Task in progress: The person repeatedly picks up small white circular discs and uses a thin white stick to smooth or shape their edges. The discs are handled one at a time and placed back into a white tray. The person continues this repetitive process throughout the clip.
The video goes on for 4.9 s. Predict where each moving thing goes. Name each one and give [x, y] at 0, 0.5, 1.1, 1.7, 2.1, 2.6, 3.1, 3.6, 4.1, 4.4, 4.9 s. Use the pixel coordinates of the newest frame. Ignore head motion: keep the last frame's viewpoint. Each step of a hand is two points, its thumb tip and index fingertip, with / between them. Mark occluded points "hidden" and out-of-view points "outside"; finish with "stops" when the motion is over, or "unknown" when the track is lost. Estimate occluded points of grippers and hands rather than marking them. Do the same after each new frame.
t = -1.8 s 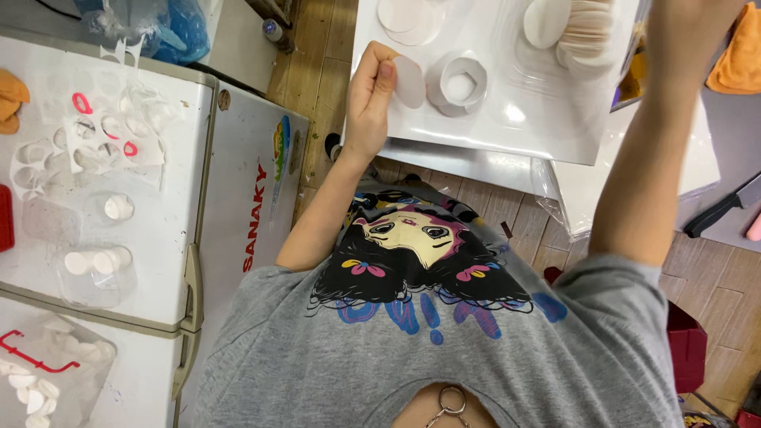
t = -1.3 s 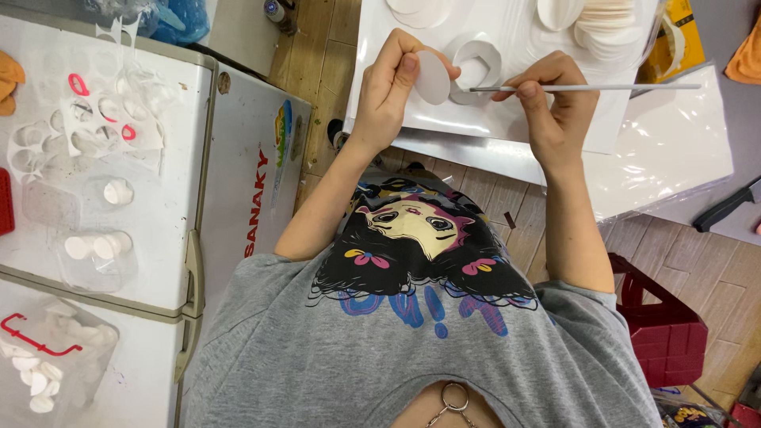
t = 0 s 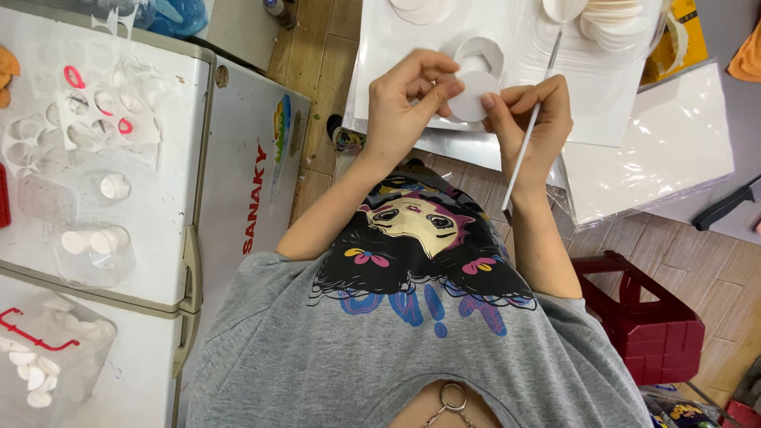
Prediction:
thin white brush: [531, 120] [524, 116] [523, 111] [514, 104] [532, 100] [575, 94] [535, 98] [528, 99] [541, 106] [582, 111] [582, 99]
white cup-shaped paper flower: [478, 59] [478, 59] [478, 59] [482, 64] [482, 65] [485, 59] [468, 74] [472, 78] [475, 79] [470, 72] [455, 66]
left hand: [462, 84]/[451, 72] [454, 72]/[437, 56] [455, 76]/[440, 63] [471, 87]/[457, 78] [465, 82]/[456, 69] [460, 79]/[454, 69] [448, 75]/[448, 61] [452, 96]/[446, 85] [447, 79]/[458, 77] [479, 108]/[484, 24] [473, 89]/[453, 14]
right hand: [489, 93]/[522, 107] [492, 79]/[520, 102] [487, 80]/[520, 100] [491, 93]/[502, 106] [495, 83]/[516, 100] [532, 63]/[557, 72] [495, 87]/[507, 89] [487, 92]/[503, 93] [487, 105]/[506, 103] [545, 85]/[556, 77] [548, 79]/[556, 73]

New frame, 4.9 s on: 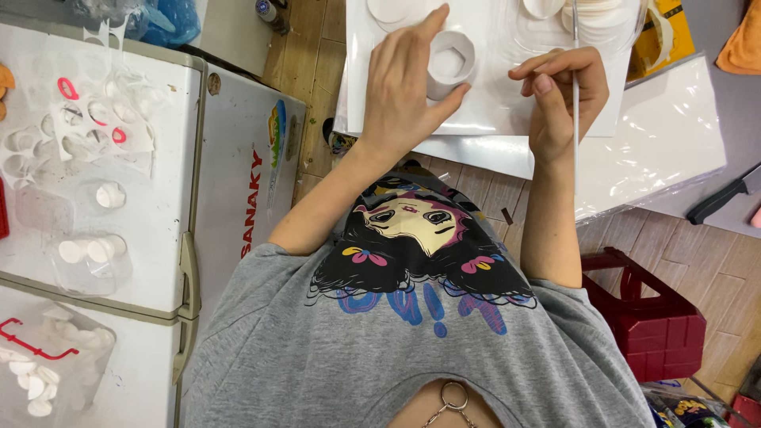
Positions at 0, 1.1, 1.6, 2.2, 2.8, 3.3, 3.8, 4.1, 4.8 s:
thin white brush: [575, 93] [584, 99] [574, 93] [559, 84] [510, 150] [533, 134] [518, 111] [519, 100] [517, 97]
white paper disc: hidden hidden outside [422, 42] [423, 61] [440, 81] [453, 81] stops
right hand: [541, 74]/[548, 68] [604, 59]/[583, 48] unknown

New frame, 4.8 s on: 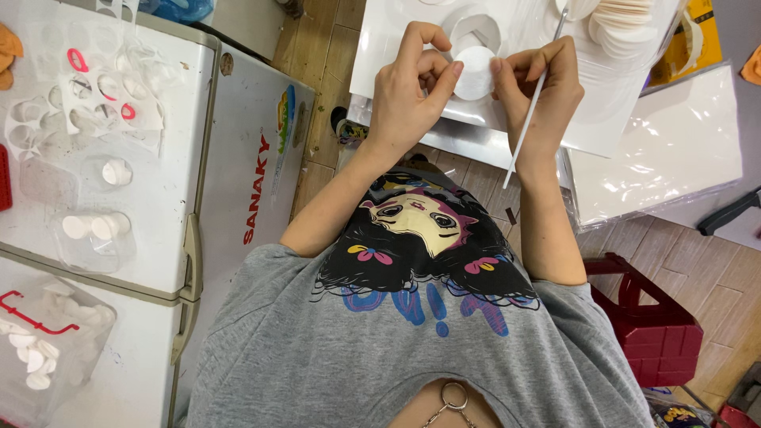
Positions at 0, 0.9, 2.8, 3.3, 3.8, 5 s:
thin white brush: [535, 97] [511, 98] [565, 130] hidden hidden [534, 150]
white paper disc: hidden hidden hidden outside [421, 13] [452, 82]
left hand: [458, 63]/[443, 47] [472, 71]/[460, 61] unknown
right hand: [498, 55]/[531, 75] [490, 73]/[508, 80] [538, 106]/[527, 78] unknown

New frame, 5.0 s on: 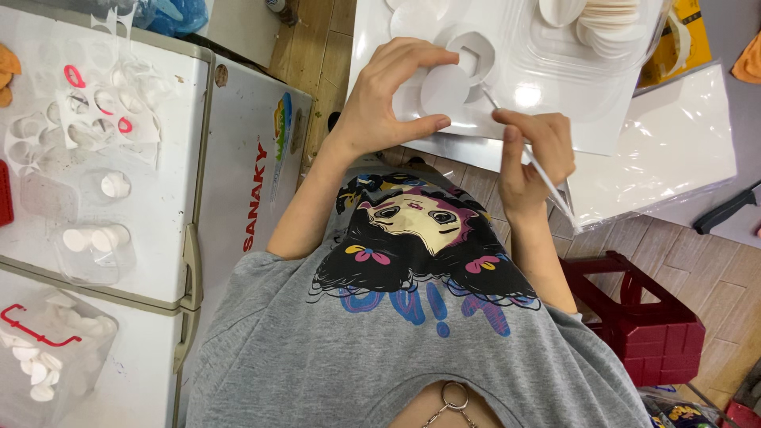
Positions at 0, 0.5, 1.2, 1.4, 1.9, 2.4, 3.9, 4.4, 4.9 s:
thin white brush: [529, 156] [549, 136] [535, 154] [531, 157] [542, 148] [549, 152] [585, 119] [582, 114] [589, 160]
white cup-shaped paper flower: [470, 57] [470, 57] [470, 57] [469, 56] [469, 48] [469, 48] [466, 66] [485, 68] [505, 99]
white paper disc: [445, 90] [463, 107] [486, 135] [482, 136] [494, 125] [498, 130] [547, 86] [552, 115] [551, 193]
left hand: [444, 123]/[449, 62] [486, 134]/[485, 57] [435, 78]/[427, 17] [453, 82]/outside [366, 134]/[347, 123] [273, 74]/[266, 84] [455, 105]/[469, 17] [456, 84]/[484, 39] [466, 122]/[483, 113]
right hand: [507, 118]/[501, 112] [505, 110]/[515, 102] [498, 136]/[510, 143] [494, 140]/[506, 145] [508, 124]/[518, 131] [516, 127]/[525, 132] [565, 84]/[557, 86] [585, 93]/[560, 103] [594, 178]/[563, 170]

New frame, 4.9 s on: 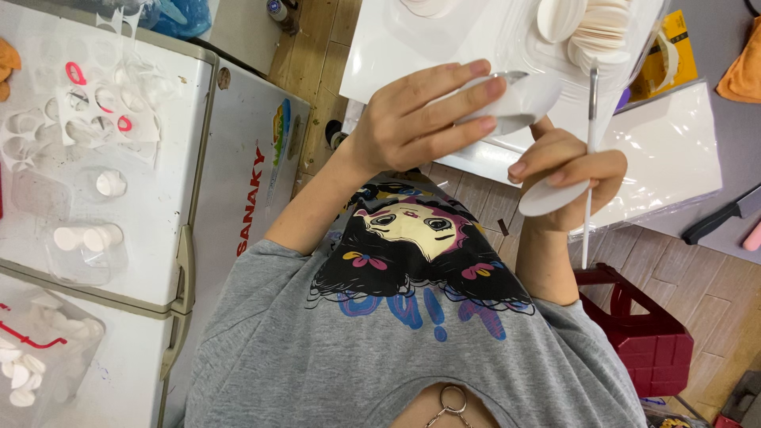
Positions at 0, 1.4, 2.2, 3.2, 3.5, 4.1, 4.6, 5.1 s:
thin white brush: [590, 164] [561, 117] [533, 89] [532, 86] [532, 86] [533, 88] [523, 92] [534, 89]
white cup-shaped paper flower: [511, 102] [470, 47] [477, 43] [477, 43] [477, 43] [477, 43] [484, 53] [487, 62]
white paper disc: [553, 195] [503, 98] [472, 73] [473, 76] [473, 77] [478, 73] [481, 78] [477, 88]
left hand: [472, 124]/[490, 115] [449, 65]/[444, 55] [455, 61]/[439, 70] [456, 65]/[440, 78] [455, 68]/[440, 78] [475, 75]/[465, 70] [476, 80]/[463, 70] [466, 78]/[460, 70]
right hand: [595, 181]/[564, 173] [519, 93]/[533, 91] [494, 57]/[521, 82] [493, 55]/[524, 79] [492, 56]/[523, 80] [493, 71]/[514, 77] [497, 72]/[515, 89] [510, 79]/[521, 88]

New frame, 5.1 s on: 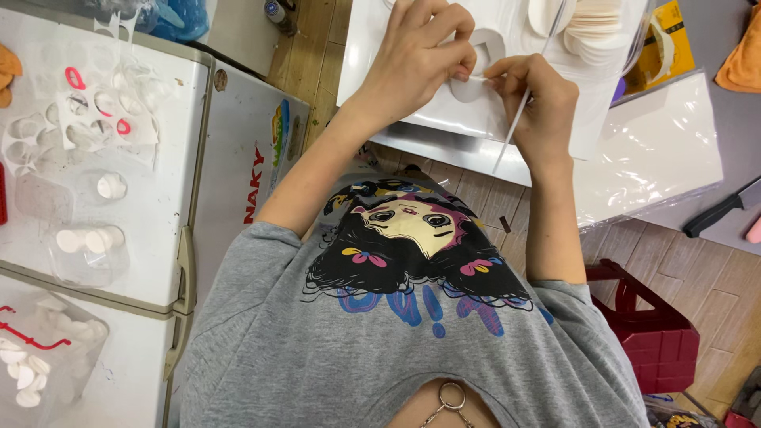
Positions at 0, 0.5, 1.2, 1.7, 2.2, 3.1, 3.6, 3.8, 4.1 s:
thin white brush: [529, 87] [532, 91] [573, 91] hidden hidden [535, 170] [525, 167] [521, 162] [552, 167]
white paper disc: hidden hidden hidden hidden outside [462, 72] stops
left hand: [462, 77]/[454, 69] [471, 83]/[469, 76] [463, 76]/[461, 55] unknown
right hand: [505, 77]/[516, 85] [500, 78]/[517, 96] [579, 73]/[560, 48] outside unknown

